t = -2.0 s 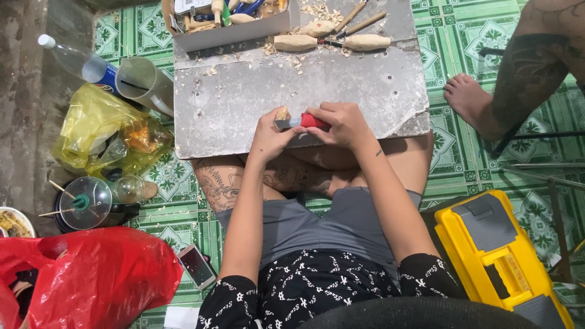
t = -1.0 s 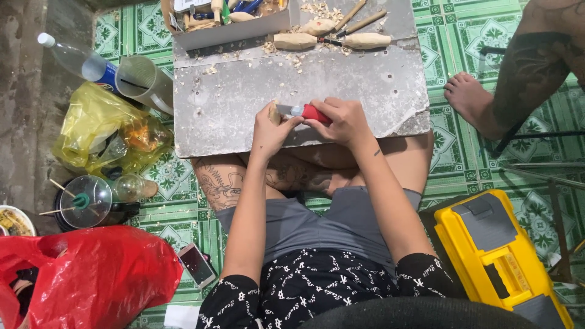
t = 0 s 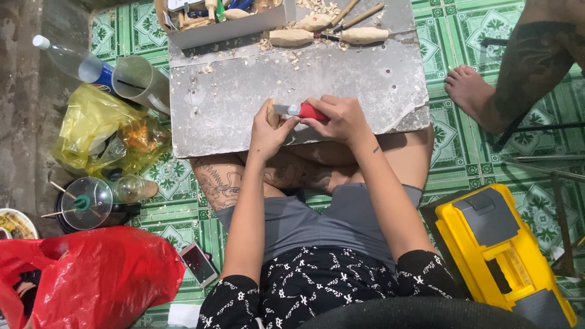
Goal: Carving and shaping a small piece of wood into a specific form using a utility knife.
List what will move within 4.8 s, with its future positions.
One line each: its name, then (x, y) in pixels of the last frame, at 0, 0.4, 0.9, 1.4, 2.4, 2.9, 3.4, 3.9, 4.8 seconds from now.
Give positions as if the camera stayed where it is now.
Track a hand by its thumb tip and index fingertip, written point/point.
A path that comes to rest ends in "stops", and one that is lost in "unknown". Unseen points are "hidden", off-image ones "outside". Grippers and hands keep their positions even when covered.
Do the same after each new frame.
small carved wood piece: (272, 113) (280, 114) (279, 112) (271, 113) (274, 113) (271, 114) (284, 112) (287, 97) (287, 97)
red utility knife: (309, 111) (309, 119) (308, 116) (309, 113) (307, 114) (312, 106) (318, 86) (328, 83) (343, 79)
grey lap table: (294, 59) (294, 59) (294, 59) (294, 59) (294, 59) (294, 59) (294, 59) (294, 59) (294, 41)
left hand: (304, 118)/(284, 119) (307, 124)/(286, 125) (310, 125)/(286, 126) (306, 118)/(281, 121) (306, 118)/(284, 123) (303, 116)/(281, 120) (299, 107)/(292, 118) (273, 104)/(266, 86) (224, 102)/(213, 100)
right hand: (302, 118)/(306, 103) (302, 125)/(301, 109) (303, 123)/(304, 107) (303, 119)/(306, 103) (302, 120)/(305, 104) (304, 112)/(308, 95) (321, 98)/(321, 75) (329, 93)/(328, 76) (383, 84)/(392, 69)

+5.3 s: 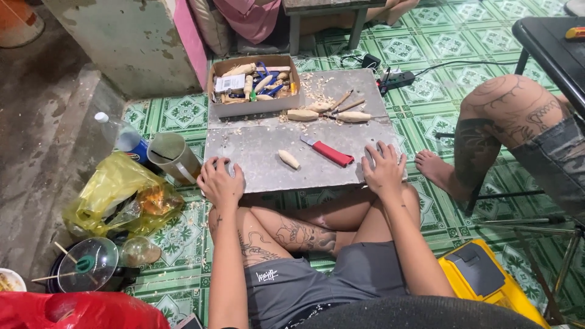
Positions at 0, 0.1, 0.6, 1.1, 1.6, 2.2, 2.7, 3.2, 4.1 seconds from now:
grey lap table: (297, 124) (297, 125) (299, 125) (301, 123) (301, 124) (301, 127) (300, 128) (300, 131) (304, 147)
left hand: (237, 167)/(229, 163) (237, 167)/(229, 162) (237, 167)/(230, 162) (238, 166)/(230, 161) (236, 167)/(222, 159) (229, 166)/(206, 157) (220, 166)/(203, 164) (218, 165)/(202, 164) (216, 184)/(200, 183)
right hand: (362, 159)/(366, 149) (362, 159)/(366, 149) (364, 159)/(367, 148) (365, 161)/(369, 149) (366, 161)/(368, 149) (365, 161)/(373, 148) (383, 156)/(386, 146) (387, 161)/(389, 152) (391, 185)/(394, 173)

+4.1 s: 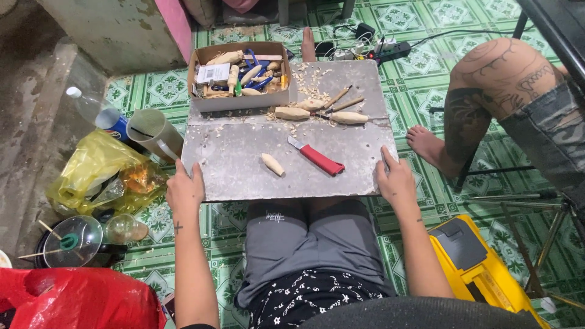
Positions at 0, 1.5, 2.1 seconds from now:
grey lap table: (287, 124) (297, 142) (301, 168)
left hand: (195, 165)/(178, 164) (207, 191)/(187, 188) (204, 219)/(184, 221)
right hand: (378, 163)/(382, 149) (398, 166)/(412, 155) (406, 193)/(430, 184)

